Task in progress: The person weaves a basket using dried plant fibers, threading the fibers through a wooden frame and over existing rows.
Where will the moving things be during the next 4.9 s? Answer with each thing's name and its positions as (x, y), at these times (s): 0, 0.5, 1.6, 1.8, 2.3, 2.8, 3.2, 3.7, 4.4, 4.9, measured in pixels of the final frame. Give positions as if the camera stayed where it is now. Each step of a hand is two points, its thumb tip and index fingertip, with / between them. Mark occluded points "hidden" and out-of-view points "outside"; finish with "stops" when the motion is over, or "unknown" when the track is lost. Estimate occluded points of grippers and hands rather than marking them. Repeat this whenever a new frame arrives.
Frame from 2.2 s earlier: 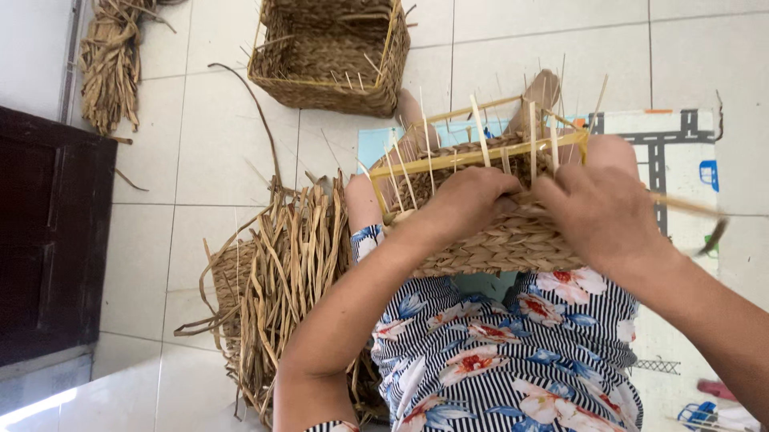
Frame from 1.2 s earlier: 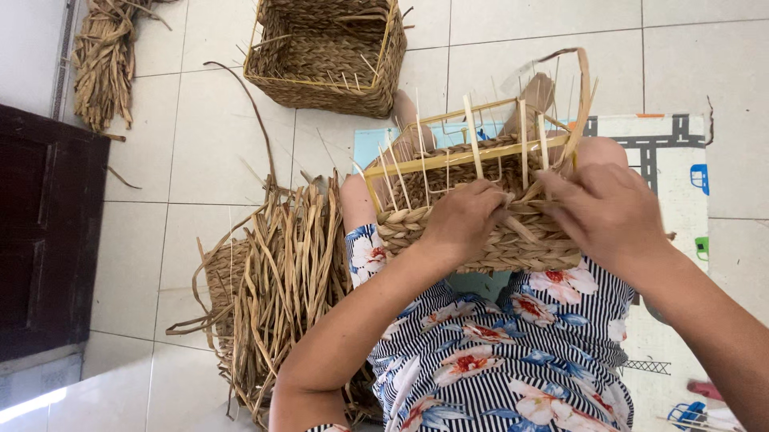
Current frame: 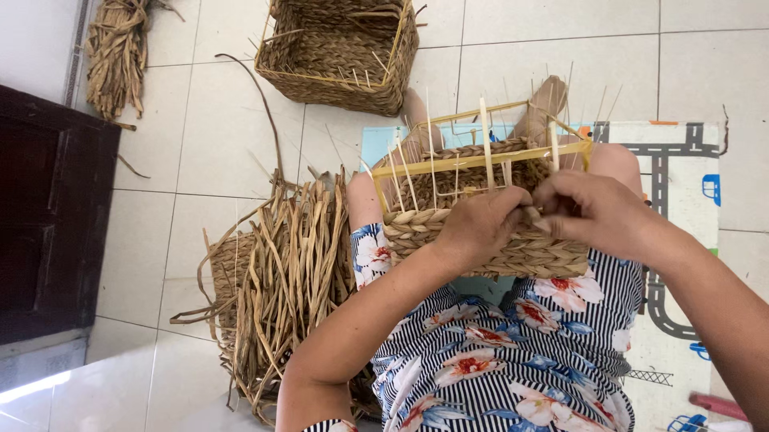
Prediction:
partly woven basket with yellow frame: (483, 202) (479, 208) (487, 203) (488, 202) (467, 210) (467, 210) (478, 206) stops
dried fiber strand with dark tip: (599, 144) (567, 100) (585, 184) (587, 196) (632, 202) (632, 202) (632, 202) hidden hidden hidden
long dried fiber strand: hidden hidden hidden (287, 212) (498, 225) (652, 234) (717, 224) (694, 197) (675, 235) (710, 185)
left hand: (525, 211)/(526, 203) (537, 195)/(525, 190) (293, 265)/(288, 268) (295, 241)/(299, 247) (416, 205)/(416, 198) (524, 229)/(528, 220) (529, 210)/(527, 196) (528, 199)/(527, 192) (546, 204)/(543, 196) (535, 199)/(531, 190)
right hand: (539, 227)/(547, 217) (609, 243)/(588, 181) unknown

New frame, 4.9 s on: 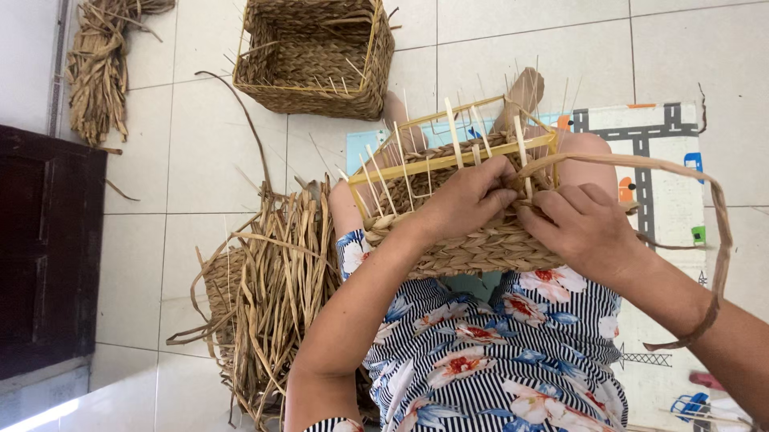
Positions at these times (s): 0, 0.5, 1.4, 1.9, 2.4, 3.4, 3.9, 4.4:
long dried fiber strand: (685, 170) (682, 150) (667, 208) (573, 195) (601, 189) (526, 113) (525, 103) (482, 85)
left hand: (513, 194)/(509, 186) (508, 195)/(506, 187) (526, 193)/(521, 186) (533, 196)/(524, 197) (540, 192)/(539, 181) (540, 185)/(534, 187) (546, 191)/(543, 185) (544, 193)/(541, 191)
right hand: (541, 225)/(527, 209) (540, 224)/(530, 215) (541, 199)/(534, 199) (577, 193)/(585, 185) (574, 230)/(583, 218) (548, 153)/(553, 143) (583, 177)/(573, 166) (608, 163)/(599, 132)

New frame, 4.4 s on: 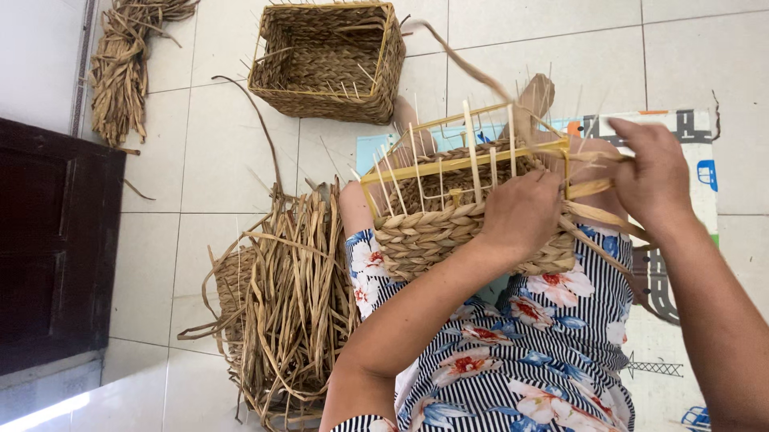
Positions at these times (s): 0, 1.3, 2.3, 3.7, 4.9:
partly woven basket with yellow frame: (469, 202) (472, 201) (485, 234) (551, 188) (536, 189)
long dried fiber strand: (493, 86) (722, 181) (614, 291) hidden hidden
left hand: (554, 193)/(551, 191) (580, 182)/(586, 175) (472, 286)/(460, 287) (396, 221)/(394, 212) (405, 200)/(400, 194)
right hand: (619, 164)/(610, 133) (662, 181)/(659, 172) (689, 137)/(681, 135) (432, 256)/(424, 241) (452, 232)/(451, 221)

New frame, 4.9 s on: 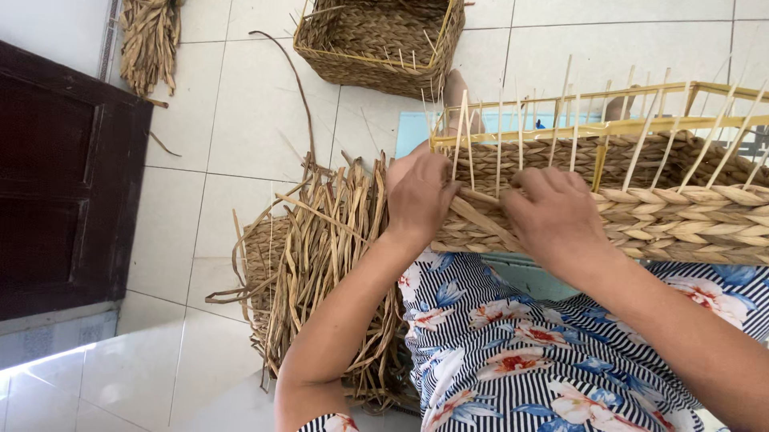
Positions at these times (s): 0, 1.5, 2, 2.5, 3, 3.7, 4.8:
partly woven basket with yellow frame: (613, 182) (612, 181) (595, 183) (587, 188) (581, 186) (567, 190) (561, 187)
left hand: (455, 182)/(450, 176) (469, 190)/(468, 183) (473, 185)/(468, 168) (485, 195)/(485, 187) (480, 187)/(480, 178) (374, 150)/(382, 144) (354, 231)/(350, 230)
right hand: (508, 221)/(509, 209) (499, 212)/(487, 207) (525, 220)/(534, 209) (524, 199)/(514, 204) (498, 221)/(492, 193) (515, 205)/(529, 203) (514, 222)/(522, 212)

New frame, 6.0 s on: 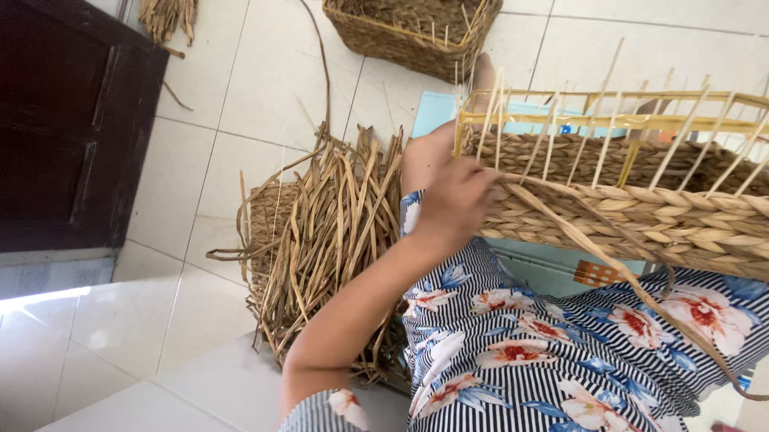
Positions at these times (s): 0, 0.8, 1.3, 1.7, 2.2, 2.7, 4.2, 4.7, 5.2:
partly woven basket with yellow frame: (625, 186) (637, 189) (639, 193) (642, 191) (647, 193) (647, 192) (643, 190) stops
long dried fiber strand: (625, 274) (715, 244) (749, 260) (727, 262) (742, 258) (766, 254) (763, 287) (705, 264) (662, 290)
left hand: (486, 192)/(488, 175) (526, 174)/(526, 163) (543, 191)/(548, 181) (532, 176)/(532, 168) (545, 183)/(543, 184) (558, 192)/(567, 181) (584, 180)/(584, 167) (591, 201)/(591, 191) (589, 185)/(585, 178)
right hand: (613, 231)/(611, 218) (537, 193)/(549, 185) (586, 192)/(586, 194) (547, 200)/(551, 186) (629, 195)/(644, 181) (601, 222)/(613, 211) (598, 221)/(618, 214) (660, 179)/(635, 174) (696, 215)/(696, 177)

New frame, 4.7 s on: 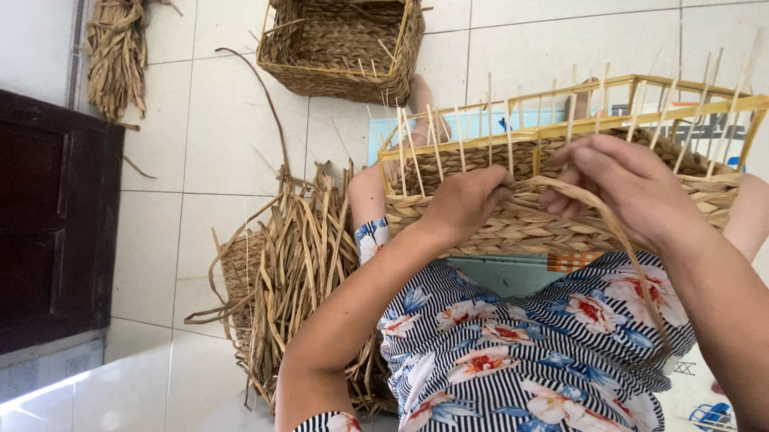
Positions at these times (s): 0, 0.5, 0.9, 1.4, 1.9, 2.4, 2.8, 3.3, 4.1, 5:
long dried fiber strand: (619, 234) (590, 266) hidden hidden hidden hidden hidden hidden hidden hidden
thick pale fiber strand: hidden hidden hidden (331, 192) (363, 175) (586, 215) (644, 192) (716, 217) (720, 216) (708, 222)
left hand: (513, 195)/(511, 186) (513, 179)/(507, 174) (516, 179)/(510, 188) (340, 196)/(333, 191) (389, 205)/(386, 193) (433, 195)/(429, 187) (514, 196)/(512, 190) (509, 187)/(508, 175) (524, 178)/(523, 167) (528, 190)/(529, 177)
right hand: (562, 165)/(542, 164) (594, 193)/(589, 159) (569, 192)/(576, 183) (618, 215)/(626, 210) (543, 255)/(537, 231) (649, 228)/(645, 217) (606, 220)/(606, 199) (555, 194)/(553, 182) (562, 203)/(580, 196) (542, 182)/(545, 178)

